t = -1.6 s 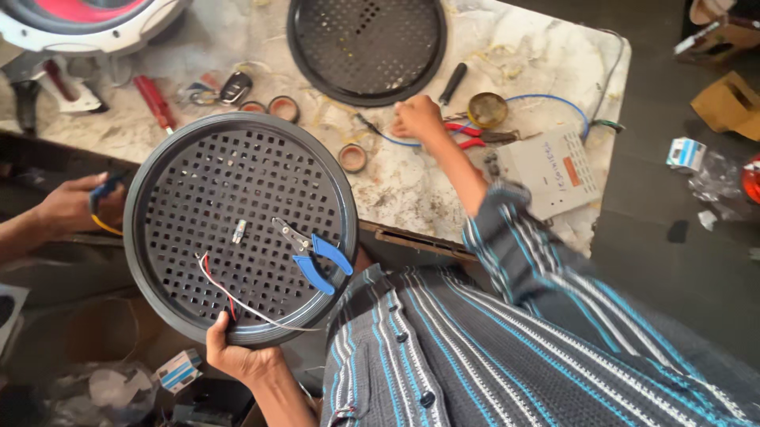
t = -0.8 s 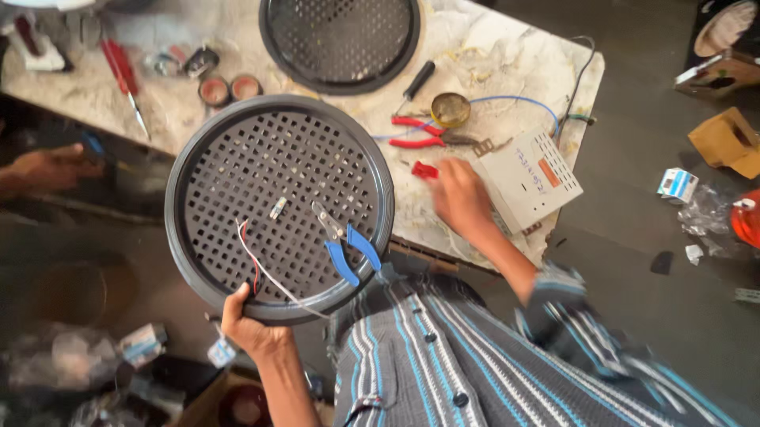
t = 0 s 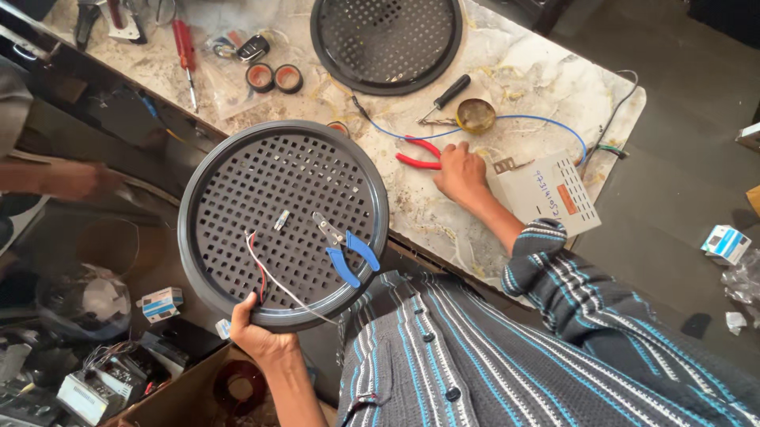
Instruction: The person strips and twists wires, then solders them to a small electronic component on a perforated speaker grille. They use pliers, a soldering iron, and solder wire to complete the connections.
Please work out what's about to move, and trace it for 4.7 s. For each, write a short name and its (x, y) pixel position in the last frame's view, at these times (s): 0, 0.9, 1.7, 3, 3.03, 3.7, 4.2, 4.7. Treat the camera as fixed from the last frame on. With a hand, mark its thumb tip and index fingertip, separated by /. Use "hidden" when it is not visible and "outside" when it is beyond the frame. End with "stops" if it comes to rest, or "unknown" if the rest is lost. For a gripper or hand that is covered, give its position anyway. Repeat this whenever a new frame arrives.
round black perforated speaker grille: (284, 225) (360, 227) (377, 218) (406, 205) (408, 206) (416, 198) (416, 198) (402, 183)
blue-handled wire cutters: (344, 248) (406, 264) (414, 261) (431, 258) (432, 259) (435, 247) stops
white and red wire piece: (268, 274) (335, 269) (346, 256) (367, 237) (368, 237) (364, 223) (360, 211) (360, 211)
small silver electronic component: (281, 221) (357, 221) (373, 214) (403, 205) (404, 206) (404, 196) (404, 188) (404, 188)
red-handled pliers: (425, 154) (465, 35) (446, 47) (502, 57) (506, 54) outside outside outside
slim metal tweezers: (439, 121) (439, 121) (439, 121) (512, 82) (513, 82) (529, 73) (457, 55) hidden
black-handled screwdriver: (448, 95) (448, 95) (448, 95) (448, 95) (448, 95) (448, 95) (446, 82) (444, 69)
left hand: (249, 295)/(249, 288) (315, 282)/(319, 270) (325, 264)/(327, 255) (322, 223)/(319, 223) (320, 221)/(317, 222) (482, 117)/(486, 115) (318, 191)/(307, 187) (320, 194)/(313, 194)
right hand: (441, 173)/(451, 154) (480, 71)/(494, 57) (479, 80)/(484, 59) (524, 101)/(513, 90) (527, 104)/(515, 92) (521, 95)/(540, 84) (471, 65)/(474, 43) (449, 74)/(470, 58)

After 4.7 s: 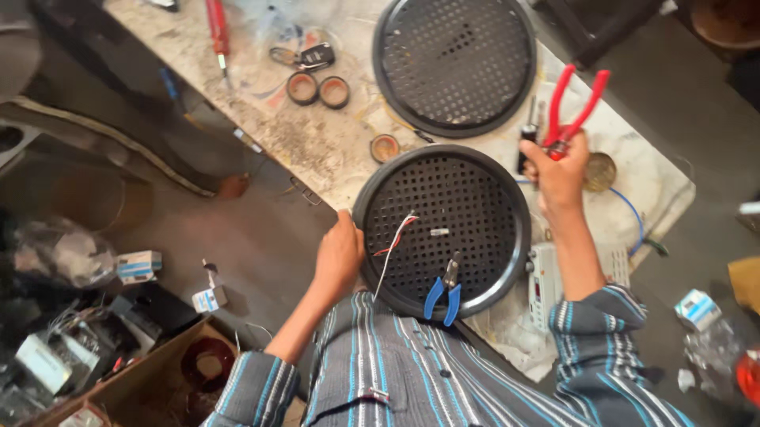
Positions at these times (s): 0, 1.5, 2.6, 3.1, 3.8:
round black perforated speaker grille: (442, 232) (611, 177) stops
red-handled pliers: (570, 116) (438, 152) (130, 260) (141, 254) outside
slim metal tweezers: hidden (405, 179) outside hidden hidden
left hand: (354, 224)/(347, 221) (393, 172)/(422, 177) outside outside outside
right hand: (525, 142)/(551, 133) (418, 185)/(428, 177) (167, 282)/(152, 274) (136, 273)/(127, 257) outside

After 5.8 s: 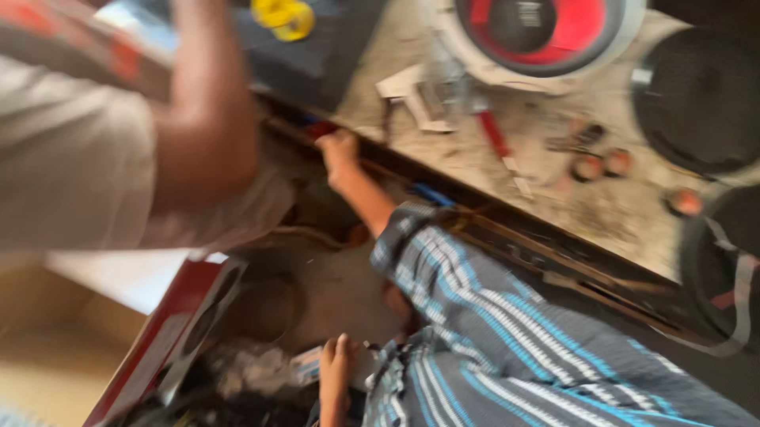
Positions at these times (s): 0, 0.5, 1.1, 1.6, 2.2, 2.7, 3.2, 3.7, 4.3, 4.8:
black tape roll with orange core: (683, 202) (683, 202) (702, 133) (532, 131) (356, 129) hidden hidden hidden hidden hidden
black tape roll with orange core: (616, 163) (616, 163) (616, 163) (508, 135) (384, 103) (328, 127) hidden hidden hidden hidden
black tape roll with orange core: (587, 167) (587, 167) (587, 167) (474, 143) (353, 118) (312, 138) hidden hidden hidden hidden
red-handled screwdriver: (498, 140) (498, 140) (498, 140) (498, 140) (498, 140) (498, 140) (498, 140) (498, 140) (491, 147) (458, 152)
left hand: (344, 340)/(351, 342) (406, 205)/(405, 214) (569, 211)/(560, 215) (535, 229)/(528, 234) (414, 285)/(414, 286) (368, 332)/(372, 335) (356, 343)/(362, 346) (367, 337)/(371, 340) (413, 284)/(411, 289) (412, 294)/(410, 296)
right hand: (323, 138)/(325, 138) (573, 245)/(569, 239) (615, 159)/(628, 145) (583, 134)/(604, 134) (375, 108)/(367, 114) (318, 128)/(308, 132) (298, 149)/(296, 153) (147, 110)/(158, 38) (482, 182)/(489, 168) (471, 176)/(477, 165)

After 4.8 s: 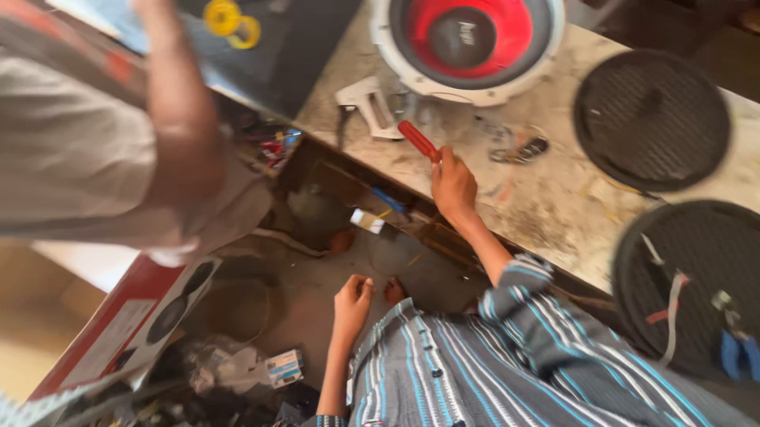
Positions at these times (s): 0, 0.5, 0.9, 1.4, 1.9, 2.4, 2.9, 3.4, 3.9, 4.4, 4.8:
round black perforated speaker grille: (701, 294) (701, 294) (701, 294) (701, 294) (688, 269) (662, 267) (622, 242) (632, 228) (633, 218) stops
blue-handled wire cutters: (736, 344) (736, 344) (736, 344) (736, 344) (670, 313) (688, 308) (656, 295) (680, 296) (633, 257) (664, 268) (701, 281)
white and red wire piece: (672, 311) (672, 311) (672, 311) (672, 311) (645, 295) (628, 291) (591, 261) (585, 242) (588, 202) (583, 249) (603, 255)
small silver electronic component: (721, 300) (721, 300) (721, 300) (721, 300) (704, 284) (704, 285) (692, 255) outside outside stops
black-handled screwdriver: (659, 264) (659, 264) (659, 264) (659, 264) (616, 247) (603, 244) (571, 218) (572, 203) (586, 189) stops
red-handled screwdriver: (423, 144) (279, 148) hidden hidden hidden hidden hidden hidden hidden hidden hidden
left hand: (370, 279)/(369, 282) (298, 338)/(302, 340) (309, 287)/(311, 293) (520, 215)/(517, 213) (574, 247)/(557, 233) (573, 246)/(555, 235) (541, 214)/(528, 202) (550, 196)/(539, 187) (560, 198)/(555, 192) (575, 211)/(570, 211) (600, 227)/(593, 226)
right hand: (433, 167)/(440, 157) (277, 149)/(274, 145) (355, 237)/(348, 234) (677, 323)/(673, 315) (671, 324)/(697, 319) (694, 318)/(718, 321) (671, 298)/(684, 294) (696, 300)/(716, 301) (669, 282)/(703, 269) (731, 282)/(746, 273) (708, 241)/(713, 231)

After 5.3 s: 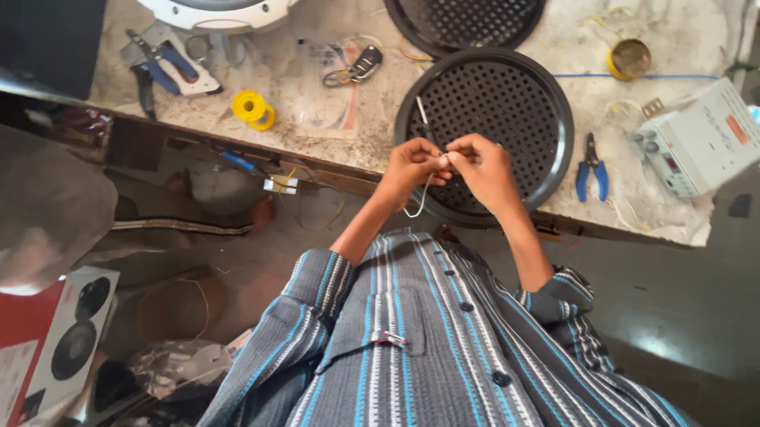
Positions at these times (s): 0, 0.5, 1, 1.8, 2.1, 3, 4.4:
white and red wire piece: (427, 184) (415, 190) (406, 193) (414, 143) stops
blue-handled soldering iron: (237, 161) (237, 161) (237, 161) (253, 146) (255, 129) (273, 127) (436, 139)
yellow solder wire spool: (253, 109) (253, 109) (253, 109) (253, 109) (253, 109) (253, 109) (382, 160)
left hand: (443, 160)/(439, 159) (426, 162)/(427, 156) (424, 126)/(408, 102) (243, 132)/(250, 137) (250, 120)/(262, 123) (269, 143)/(276, 137) (393, 173)/(379, 116)
right hand: (454, 156)/(451, 151) (435, 161)/(430, 147) (437, 146)/(453, 121) (446, 142)/(463, 129) (404, 115)/(413, 97) (282, 150)/(266, 120) (399, 158)/(422, 153)

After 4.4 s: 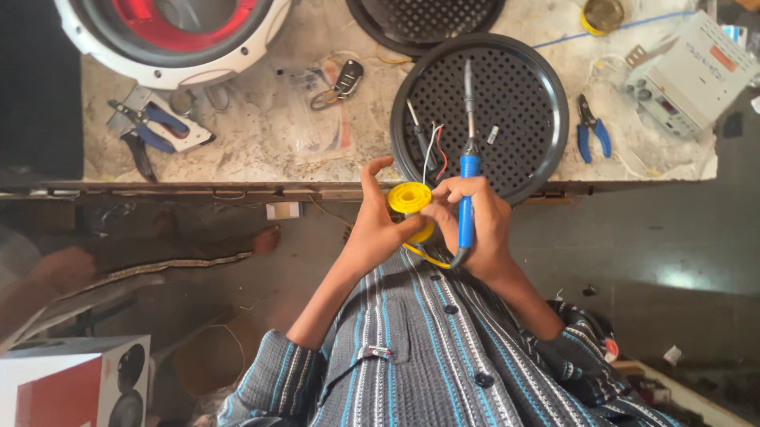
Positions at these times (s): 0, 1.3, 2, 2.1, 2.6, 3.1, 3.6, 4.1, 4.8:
white and red wire piece: (432, 148) (432, 148) (432, 148) (432, 148) (432, 148) (432, 148) (432, 148) (432, 148) (431, 179)
small silver electronic component: (493, 134) (493, 134) (493, 134) (493, 134) (493, 134) (493, 134) (493, 134) (495, 150) (515, 135)
blue-handled soldering iron: (468, 178) (541, 202) (538, 202) (538, 203) (537, 202) (601, 199) (658, 226) (737, 202) (685, 174)
yellow solder wire spool: (411, 208) (366, 161) (378, 162) (378, 162) (380, 162) (341, 125) (363, 133) stops
left hand: (424, 216)/(393, 160) (377, 159)/(339, 122) (386, 164)/(353, 127) (387, 162)/(354, 127) (390, 161)/(356, 124) (361, 123)/(336, 107) (420, 176)/(417, 169) (498, 156)/(491, 152) (438, 151)/(433, 144)
right hand: (430, 203)/(456, 196) (561, 197)/(544, 198) (560, 197)/(542, 199) (561, 197)/(544, 201) (559, 196)/(541, 199) (625, 202)/(609, 204) (682, 231)/(663, 233) (758, 207)/(733, 207) (698, 175)/(683, 175)

